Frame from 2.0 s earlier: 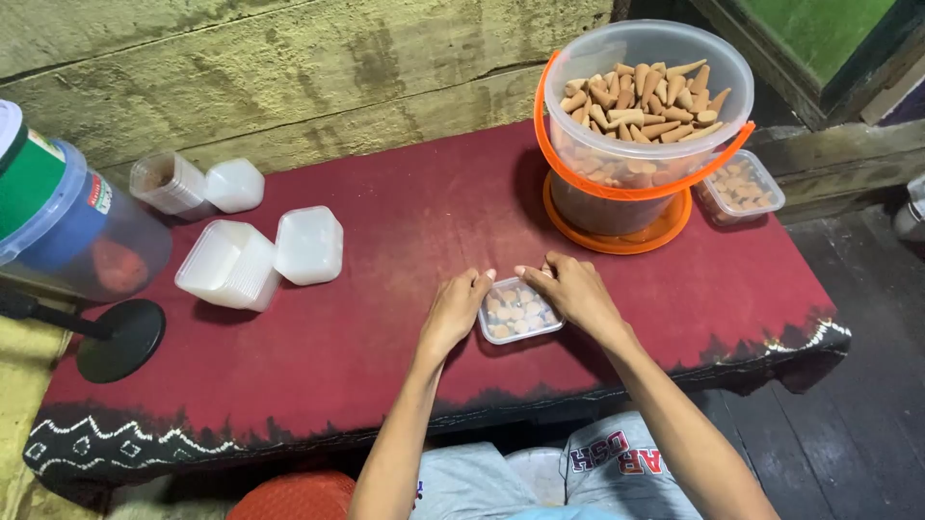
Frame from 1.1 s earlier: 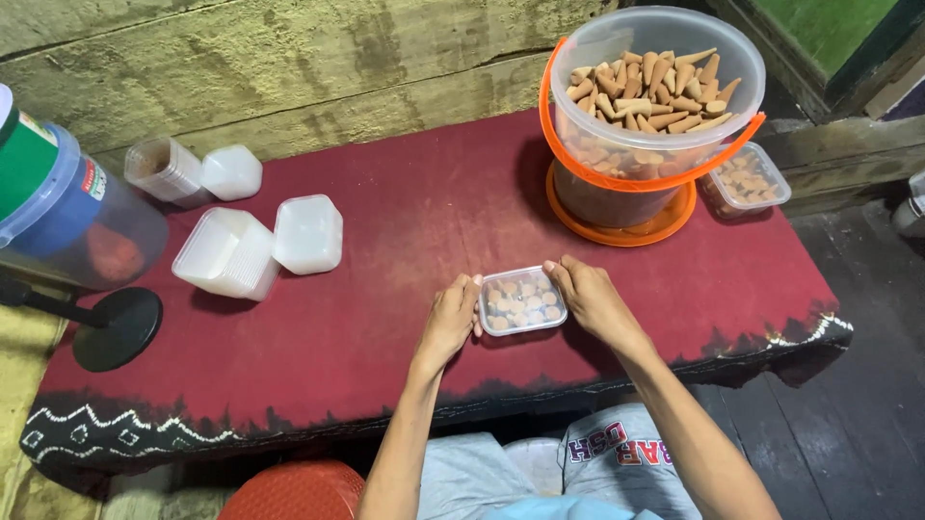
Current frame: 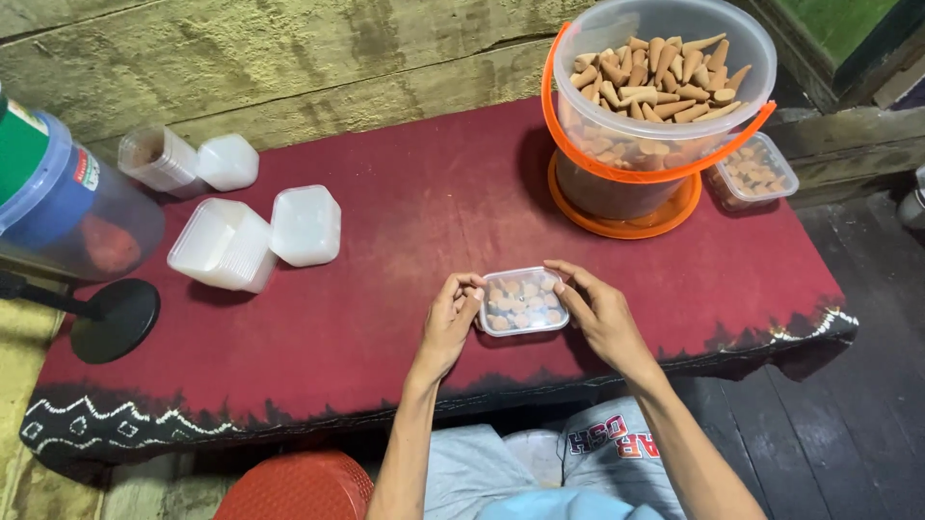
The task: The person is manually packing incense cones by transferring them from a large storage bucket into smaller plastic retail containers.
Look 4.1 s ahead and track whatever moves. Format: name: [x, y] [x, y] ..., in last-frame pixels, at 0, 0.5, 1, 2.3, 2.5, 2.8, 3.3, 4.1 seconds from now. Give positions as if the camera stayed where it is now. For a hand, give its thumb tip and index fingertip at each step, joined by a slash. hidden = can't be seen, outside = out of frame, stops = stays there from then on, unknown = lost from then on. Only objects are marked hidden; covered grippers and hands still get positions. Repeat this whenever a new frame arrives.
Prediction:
left hand: [477, 291]/[484, 280] [490, 314]/[484, 283] [502, 332]/[484, 277] [534, 328]/[479, 272] [535, 330]/[480, 273] [510, 334]/[479, 275] [495, 325]/[481, 275] [472, 285]/[482, 286]
right hand: [558, 285]/[546, 263] [558, 303]/[547, 270] [547, 318]/[541, 267] [547, 331]/[547, 263] [548, 332]/[548, 261] [550, 328]/[550, 264] [561, 325]/[552, 271] [553, 272]/[548, 274]

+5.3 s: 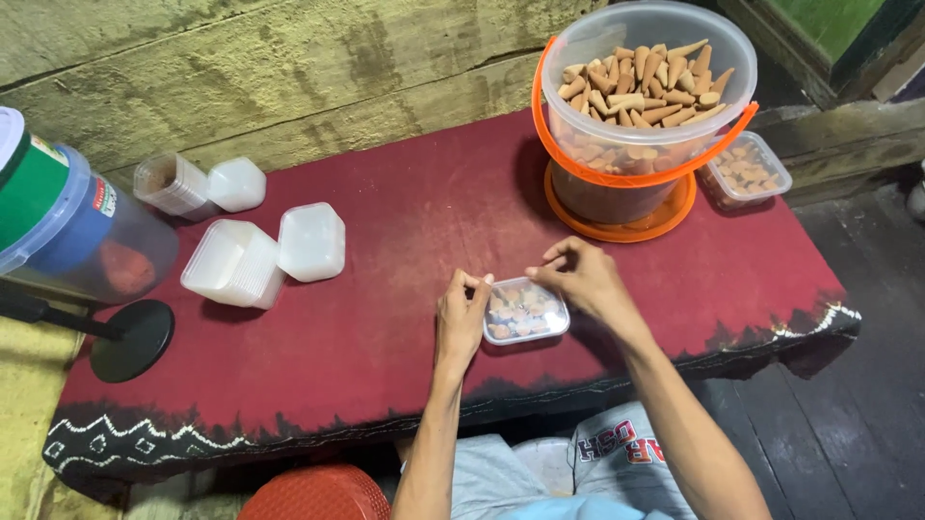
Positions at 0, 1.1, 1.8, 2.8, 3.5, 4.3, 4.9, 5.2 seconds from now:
left hand: [493, 282]/[487, 293] [496, 275]/[499, 265] [481, 294]/[494, 277] [493, 331]/[489, 282] [507, 350]/[485, 284] [518, 343]/[486, 283] [515, 350]/[487, 283] [502, 340]/[487, 282]
right hand: [527, 278]/[544, 265] [536, 271]/[540, 287] [537, 275]/[537, 289] [535, 271]/[539, 288] [536, 268]/[540, 288] [532, 332]/[549, 267] [536, 338]/[540, 276] [557, 317]/[550, 279]

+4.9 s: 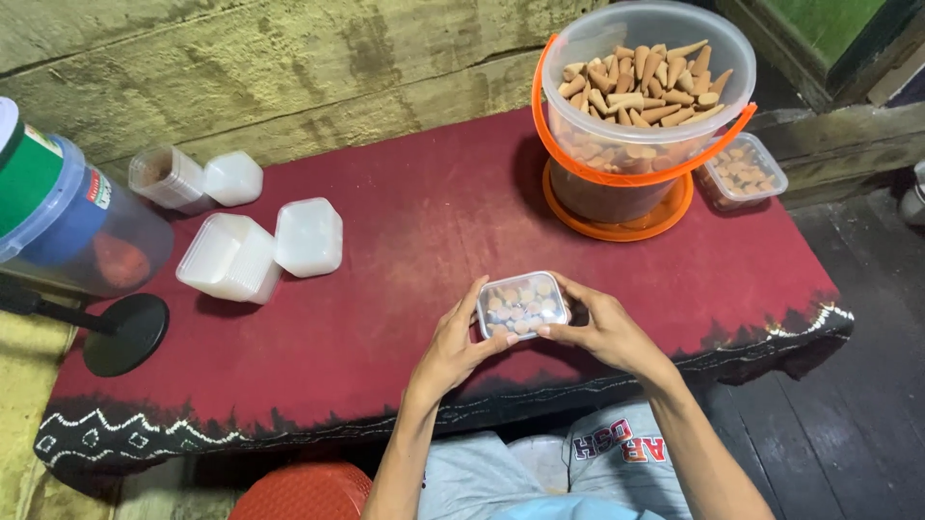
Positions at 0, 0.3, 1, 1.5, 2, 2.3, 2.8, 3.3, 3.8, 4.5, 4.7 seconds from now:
lidded plastic container filled with incense cones: [522, 306] [522, 306] [523, 305] [521, 307] [520, 308] [520, 307] [522, 307] [535, 291] [654, 256] [766, 164] [767, 148]
left hand: [514, 344]/[486, 277] [501, 334]/[487, 276] [490, 282]/[489, 289] [503, 278]/[492, 288] [500, 277]/[492, 286] [472, 300]/[478, 282] [508, 351]/[481, 283] [506, 318]/[502, 281] [619, 277]/[610, 239] [746, 234]/[746, 171] [748, 217]/[748, 150]
right hand: [535, 332]/[540, 271] [556, 312]/[550, 274] [537, 266]/[556, 285] [513, 278]/[542, 281] [516, 275]/[535, 283] [557, 294]/[551, 272] [551, 349]/[551, 274] [550, 339]/[572, 276] [644, 302]/[705, 266] [741, 197]/[823, 176] [742, 185]/[820, 158]

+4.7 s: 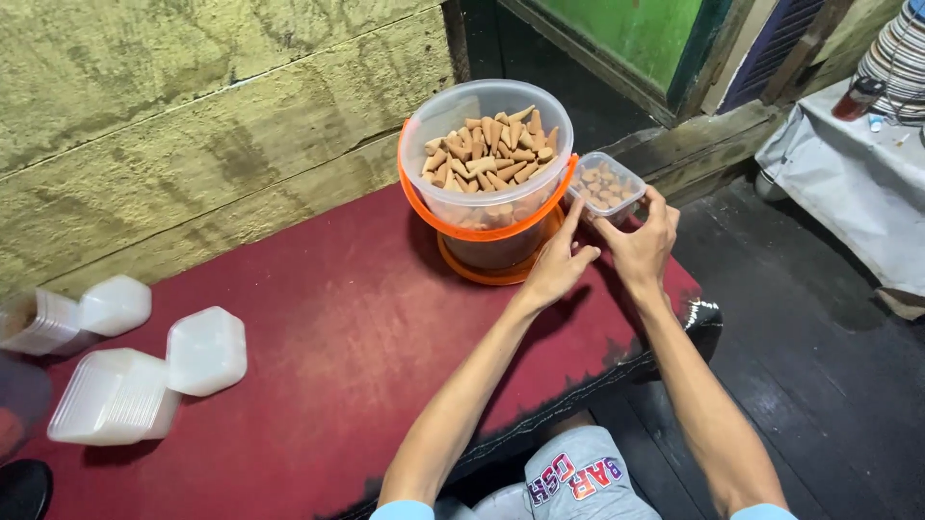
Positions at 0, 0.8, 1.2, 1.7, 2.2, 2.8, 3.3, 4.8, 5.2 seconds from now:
left hand: [598, 249]/[584, 193] [598, 250]/[584, 193] [595, 254]/[585, 193] [593, 255]/[586, 193] [583, 273]/[574, 214] [449, 326]/[460, 300] [301, 392]/[303, 370] [58, 443]/[32, 440] [58, 442]/[26, 434]
right hand: [591, 220]/[640, 188] [594, 223]/[639, 190] [594, 224]/[638, 192] [592, 222]/[636, 190] [595, 233]/[643, 193] [582, 255]/[579, 248] [411, 314]/[406, 302] [116, 352]/[122, 352] [123, 352]/[131, 354]

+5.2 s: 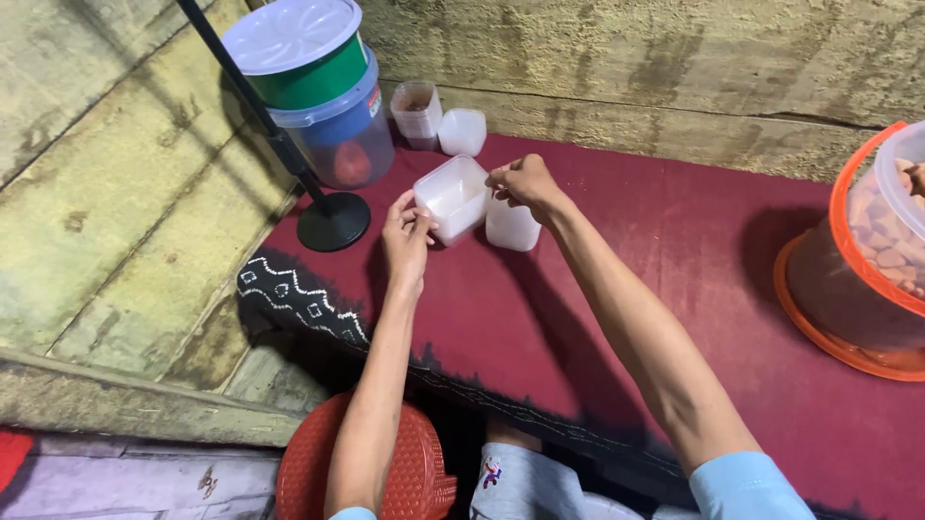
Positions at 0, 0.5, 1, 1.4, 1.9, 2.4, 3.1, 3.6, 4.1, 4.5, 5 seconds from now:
clear open plastic container: [452, 196] [453, 187] [471, 185] [572, 257] [658, 327] [685, 335] [689, 333] [700, 340] stops
left hand: [426, 214]/[410, 194] [429, 209]/[412, 188] [447, 203]/[435, 183] [539, 258]/[544, 233] [629, 299]/[634, 297] [664, 301]/[666, 304] [664, 304]/[668, 301] [656, 292]/[664, 293] [748, 217]/[757, 213] outside [924, 182]/outside
right hand: [490, 180]/[491, 185] [489, 178]/[488, 184] [520, 167]/[519, 186] [619, 242]/[612, 233] [714, 307]/[710, 318] [747, 316]/[738, 325] [754, 322]/[743, 311] [785, 320]/[767, 310] outside outside outside

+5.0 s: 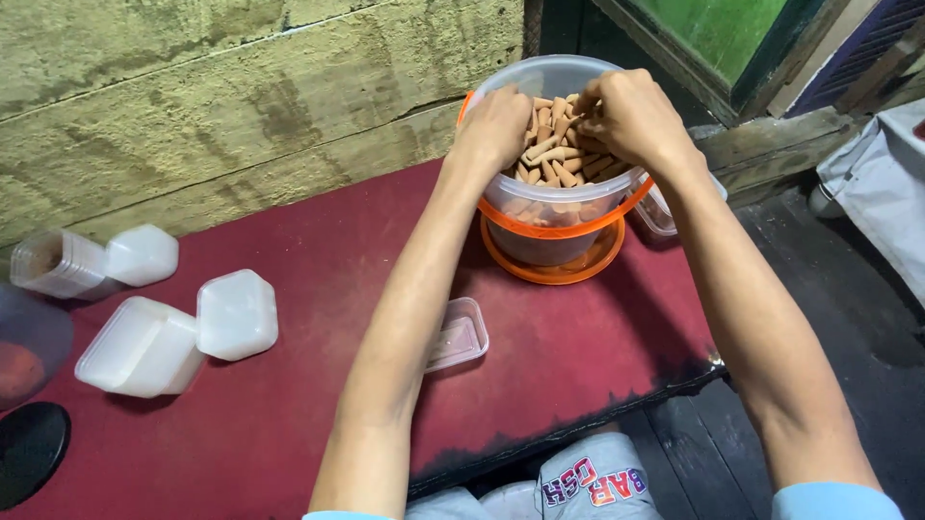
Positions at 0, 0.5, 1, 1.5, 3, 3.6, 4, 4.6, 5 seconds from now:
handful of brown incense cones: hidden hidden hidden [543, 125] [529, 92] [489, 146] [416, 270] [391, 347] [402, 337]
handful of brown incense cones: hidden hidden hidden [582, 107] [601, 95] [599, 113] [505, 243] [420, 340] [425, 328]
left hand: [504, 132]/[514, 130] [518, 131]/[533, 121] [537, 118]/[533, 107] [567, 144]/[560, 120] [537, 105]/[535, 92] [523, 162]/[516, 113] [438, 285]/[420, 218] [399, 348]/[401, 333] [404, 341]/[400, 332]
right hand: [585, 127]/[581, 113] [585, 94]/[585, 92] [578, 100]/[585, 104] [573, 104]/[578, 108] [583, 97]/[576, 80] [576, 124]/[571, 91] [494, 268]/[485, 204] [424, 331]/[415, 316] [430, 330]/[425, 323]

